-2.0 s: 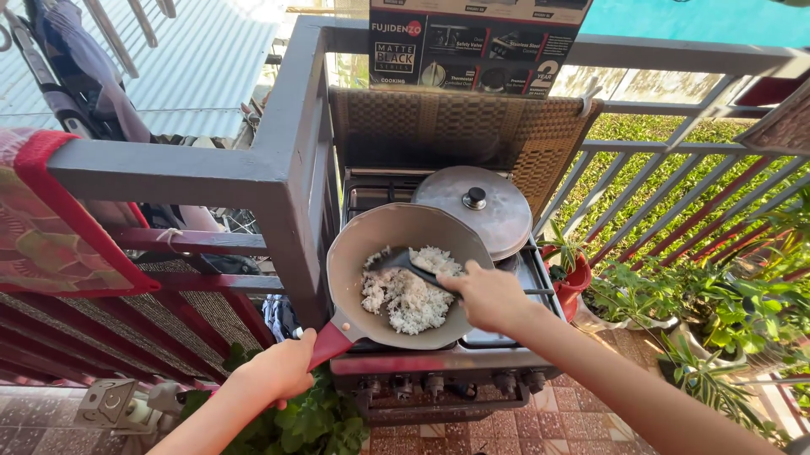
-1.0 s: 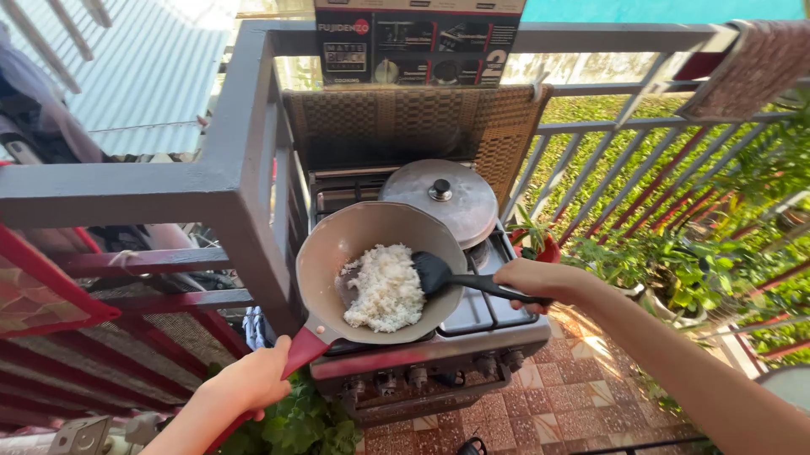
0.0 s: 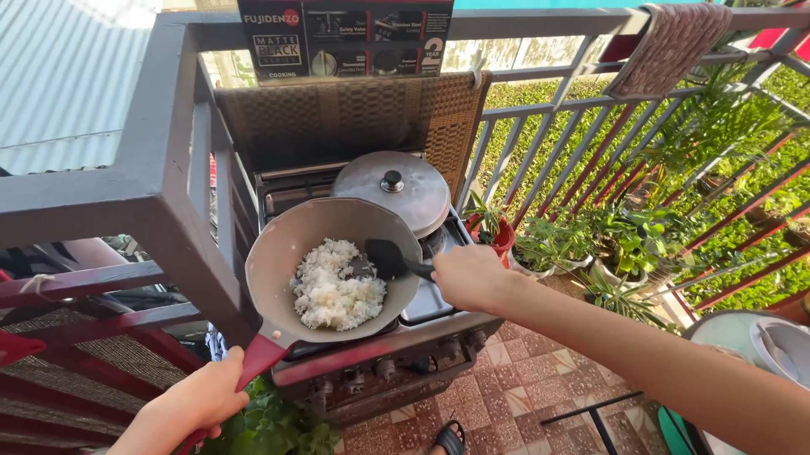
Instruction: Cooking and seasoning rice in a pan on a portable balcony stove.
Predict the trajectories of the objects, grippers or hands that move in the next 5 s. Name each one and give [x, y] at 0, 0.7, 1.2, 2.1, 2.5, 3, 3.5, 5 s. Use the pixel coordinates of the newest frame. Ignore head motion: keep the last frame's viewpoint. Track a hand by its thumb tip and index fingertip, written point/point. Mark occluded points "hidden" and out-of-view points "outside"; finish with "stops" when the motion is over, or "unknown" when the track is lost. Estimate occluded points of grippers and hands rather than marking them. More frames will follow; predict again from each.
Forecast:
black plastic spatula: [411, 267] [376, 275] [353, 285] [393, 265] [371, 246] [375, 287] [402, 245] [355, 278]
cooked white rice: [335, 287] [313, 283] [310, 287] [317, 292] stops
right hand: [433, 276]/[449, 278] [406, 279]/[412, 285] [389, 292]/[395, 292] [413, 251]/[424, 264] [398, 230]/[401, 245] [395, 270]/[423, 278] [413, 227]/[441, 236] [419, 296]/[427, 281]

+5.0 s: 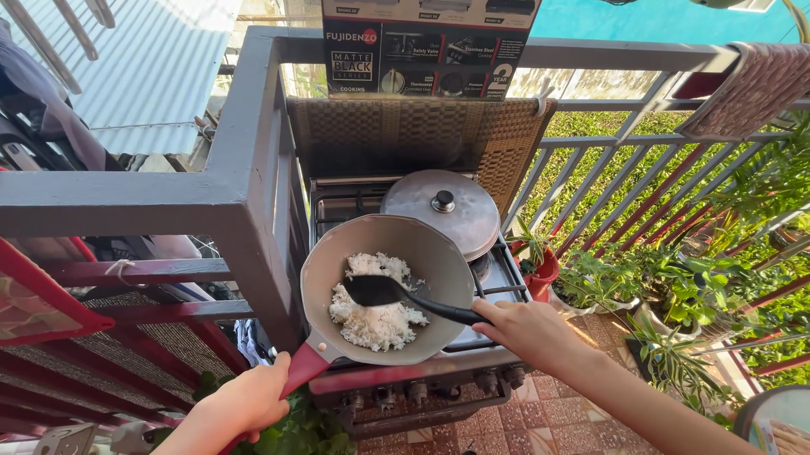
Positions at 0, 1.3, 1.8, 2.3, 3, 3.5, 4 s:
black plastic spatula: [411, 300] [403, 285] [422, 298] [420, 279] [446, 294] [435, 281] [423, 294]
cooked white rice: [376, 307] [382, 304] [382, 304] [383, 302] [382, 297] [383, 300] [386, 284]
left hand: [276, 405]/[276, 369] [278, 404]/[278, 374] [282, 405]/[278, 377] [280, 401]/[278, 374] [291, 398]/[281, 367] [290, 401]/[276, 360] [302, 396]/[273, 352]
right hand: [476, 328]/[485, 313] [459, 313]/[439, 285] [473, 332]/[452, 300] [468, 311]/[445, 281] [503, 327]/[473, 299] [482, 321]/[466, 283] [476, 337]/[480, 302]

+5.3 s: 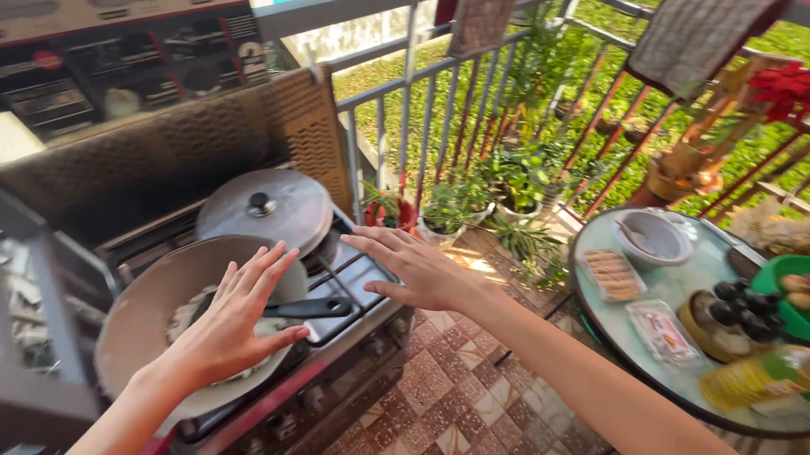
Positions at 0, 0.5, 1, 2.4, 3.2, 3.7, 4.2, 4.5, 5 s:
glass seasoning jar with black rim: [723, 300] [723, 300] [723, 300] [723, 300] [723, 300] [711, 308] [740, 309] [756, 284] [734, 272]
black jar lid with attached white spoon: [725, 289] [725, 289] [725, 289] [725, 289] [725, 289] [723, 305] [762, 308] outside [790, 289]
left hand: [308, 335]/[297, 247] [497, 283]/[506, 211] [617, 261]/[643, 208] [718, 238]/[767, 232] [711, 260]/[756, 255] [703, 241]/[757, 232] [707, 241]/[753, 228] [748, 242]/[767, 228] [749, 244]/[766, 220]
right hand: [364, 291]/[345, 237] [554, 269]/[545, 216] [655, 269]/[659, 225] [802, 267]/outside [772, 265]/[788, 240] [756, 289]/[760, 264] [785, 277]/[799, 265] outside outside

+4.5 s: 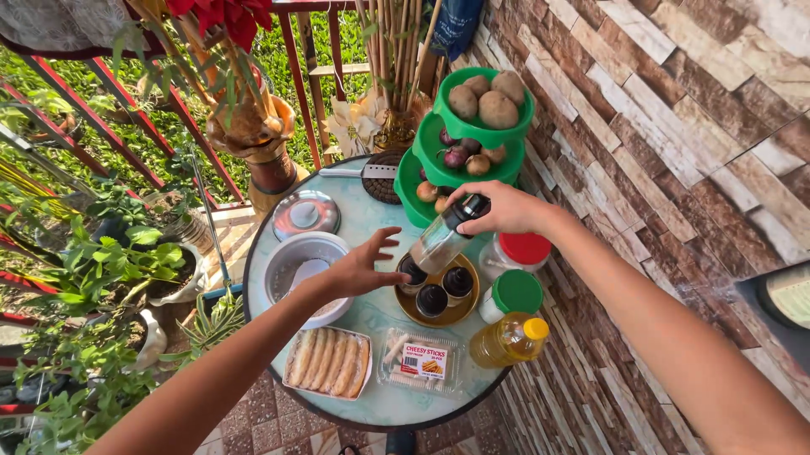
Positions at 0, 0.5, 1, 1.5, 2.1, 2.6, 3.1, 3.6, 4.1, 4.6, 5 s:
glass seasoning jar with black rim: [439, 243] [418, 256] [410, 268] [393, 265] [247, 359] outside outside hidden hidden hidden hidden
black jar lid with attached white spoon: [471, 209] [463, 238] [459, 249] [417, 252] [263, 324] outside outside outside hidden hidden hidden
left hand: [407, 280]/[401, 230] [412, 298]/[394, 245] [409, 316]/[386, 260] [401, 328]/[383, 266] outside/[214, 398] outside unknown
right hand: [462, 234]/[448, 211] [451, 267]/[430, 215] [449, 301]/[431, 254] [418, 317]/[389, 267] [228, 440]/[213, 382] outside unknown

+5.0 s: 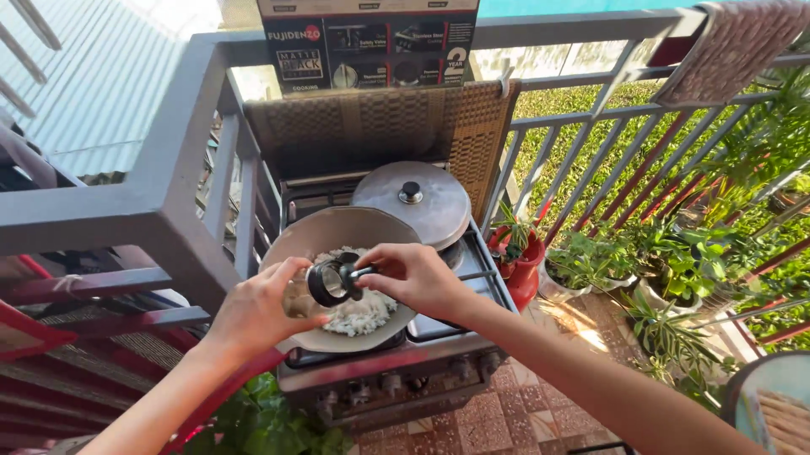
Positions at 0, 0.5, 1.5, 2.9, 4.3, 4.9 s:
glass seasoning jar with black rim: [311, 291] [291, 298] [291, 297] [280, 298] [269, 301] [280, 292]
black jar lid with attached white spoon: [351, 277] [373, 272] [368, 274] [343, 281] [358, 248] [325, 275]
left hand: [327, 321]/[306, 261] [308, 327]/[287, 273] [306, 326]/[283, 274] [300, 320]/[274, 263] [281, 333]/[257, 275] [293, 323]/[276, 263]
right hand: [364, 282]/[359, 268] [392, 271]/[385, 261] [386, 277]/[378, 262] [361, 294]/[355, 269] [373, 255]/[367, 237] [337, 277]/[331, 264]

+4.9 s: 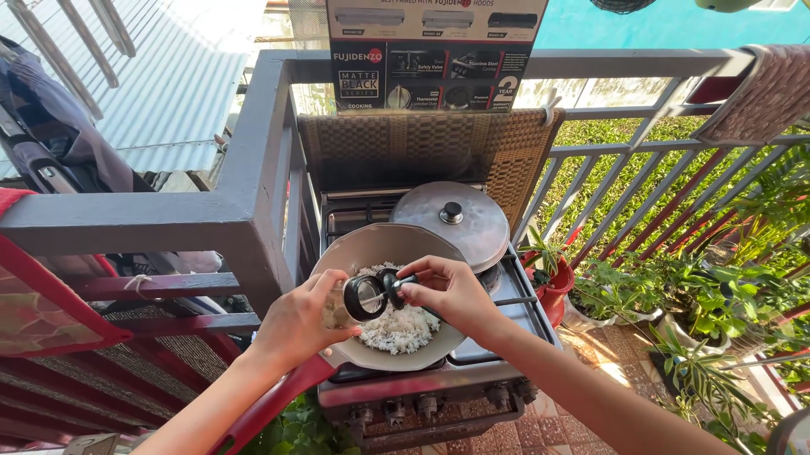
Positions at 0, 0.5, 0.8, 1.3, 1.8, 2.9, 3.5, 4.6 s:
glass seasoning jar with black rim: [347, 302] [346, 303] [346, 304] [336, 306] [335, 308] [369, 299] [390, 291] [382, 291]
black jar lid with attached white spoon: [394, 288] [409, 291] [412, 281] [437, 266] [453, 257] [394, 290] [420, 287] [424, 290]
left hand: [357, 334]/[344, 274] [357, 331]/[339, 277] [356, 332]/[340, 278] [348, 335]/[328, 282] [349, 339]/[328, 281] [383, 335]/[370, 274] [399, 328]/[396, 266] [383, 324]/[380, 266]
right hand: [405, 291]/[398, 278] [422, 288]/[416, 279] [427, 279]/[419, 269] [451, 269]/[447, 258] [466, 257]/[460, 247] [401, 296]/[399, 277] [433, 301]/[428, 276] [435, 295]/[430, 280]

